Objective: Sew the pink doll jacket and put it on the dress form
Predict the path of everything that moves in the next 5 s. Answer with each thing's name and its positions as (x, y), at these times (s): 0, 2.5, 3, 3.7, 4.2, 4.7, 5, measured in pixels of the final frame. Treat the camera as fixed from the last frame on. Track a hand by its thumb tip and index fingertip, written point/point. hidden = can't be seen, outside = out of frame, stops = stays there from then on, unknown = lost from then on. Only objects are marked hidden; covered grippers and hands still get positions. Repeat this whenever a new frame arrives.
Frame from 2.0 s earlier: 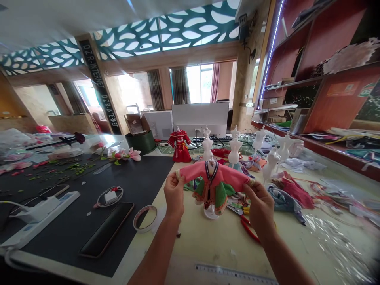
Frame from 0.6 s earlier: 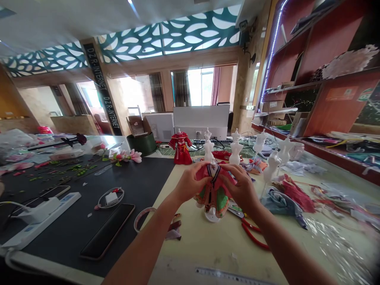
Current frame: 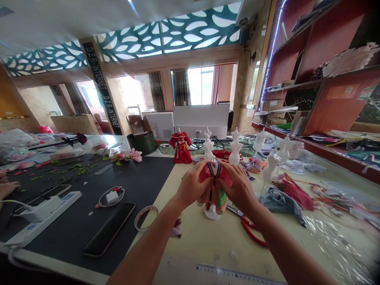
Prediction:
white fabric scrap: (176, 232) (176, 232) (195, 238) (188, 232) (188, 232) (201, 233) (201, 242)
dark red fabric strip: hidden hidden (198, 232) (194, 232) (213, 240) (220, 241) (222, 236)
left hand: (212, 177)/(212, 160) (169, 229)/(170, 230) (195, 243)/(195, 236) (170, 233)/(172, 235) (164, 229)/(165, 226) (195, 242)/(197, 247) (188, 235)/(188, 236)

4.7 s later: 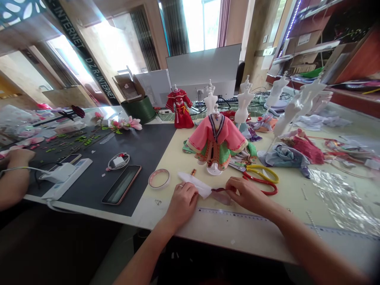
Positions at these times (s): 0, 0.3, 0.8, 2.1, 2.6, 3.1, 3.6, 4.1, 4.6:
white fabric scrap: (198, 185) (197, 192) (184, 192) hidden (179, 181) stops
dark red fabric strip: (220, 192) (221, 188) (222, 188) (227, 186) stops
dark red fabric strip: hidden hidden (202, 204) hidden (191, 199) (203, 197) (215, 196) hidden hidden
colorful embroidered trim strip: (194, 173) (194, 173) (194, 173) (198, 175) (199, 195) (207, 188) (208, 195) (215, 180) (209, 189)
left hand: (196, 193)/(198, 196) (188, 187)/(189, 189) (173, 178)/(172, 176) (195, 179)/(193, 185) (198, 197)/(197, 195) (205, 198)/(207, 191) (203, 196)/(209, 191) (212, 182)/(214, 183) (208, 194)/(211, 184)
right hand: (231, 190)/(230, 194) (232, 188)/(232, 192) (231, 186)/(233, 190) (237, 183)/(238, 187) (238, 182)/(239, 187) stops

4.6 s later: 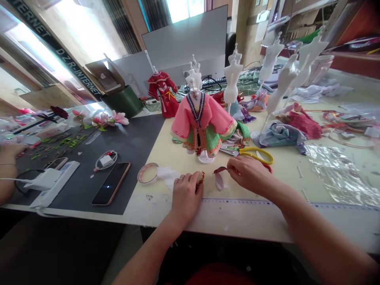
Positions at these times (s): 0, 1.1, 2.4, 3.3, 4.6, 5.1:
dark red fabric strip: (220, 171) (219, 170) (232, 182) (236, 185) stops
dark red fabric strip: hidden hidden (200, 199) (214, 186) (213, 183) (213, 183)
colorful embroidered trim strip: (201, 179) (212, 176) (198, 177) (200, 178) (200, 178) (199, 184)
left hand: (199, 184)/(201, 173) (217, 181)/(214, 168) (203, 187)/(199, 173) (213, 192)/(215, 197) (204, 192)/(204, 192) (232, 189)/(230, 178)
right hand: (231, 168)/(233, 173) (226, 169)/(228, 172) (243, 186)/(243, 191) (247, 190)/(246, 194) stops

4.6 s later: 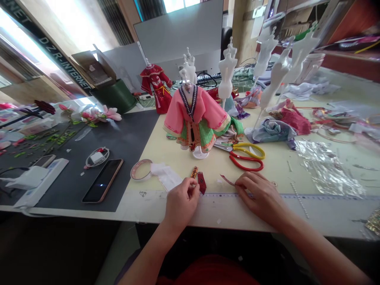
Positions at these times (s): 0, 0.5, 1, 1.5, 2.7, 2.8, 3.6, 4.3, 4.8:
dark red fabric strip: (227, 180) (228, 180) (232, 180) (227, 183) (234, 188) (235, 188) (236, 188) (243, 194) (240, 196)
left hand: (197, 187)/(198, 187) (224, 184)/(223, 173) (228, 177)/(226, 190) (223, 179)/(224, 188) (230, 187)/(232, 194) (228, 186)/(231, 192) (233, 184)/(237, 186) (240, 188)/(241, 192) (236, 186)/(238, 188)
right hand: (239, 184)/(238, 188) (241, 184)/(238, 187) (241, 183)/(237, 186) (243, 184)/(240, 178) (245, 185)/(243, 188) (245, 185)/(244, 188) (241, 187)/(241, 187) (243, 185)/(243, 190) (241, 188)/(240, 191)

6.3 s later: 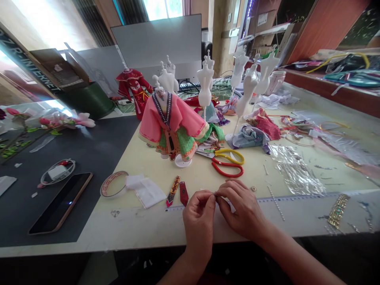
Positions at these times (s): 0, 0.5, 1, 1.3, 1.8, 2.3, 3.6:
left hand: (214, 195)/(214, 197) (214, 194)/(215, 197) (213, 193)/(219, 194) (218, 194)/(214, 191) (208, 194)/(207, 182) (208, 191)/(211, 181) (183, 215)/(185, 204)
right hand: (221, 197)/(216, 198) (223, 192)/(224, 202) (224, 192)/(226, 202) (222, 193)/(223, 201) (218, 201)/(216, 198) (217, 198)/(212, 198) (216, 197)/(213, 199)

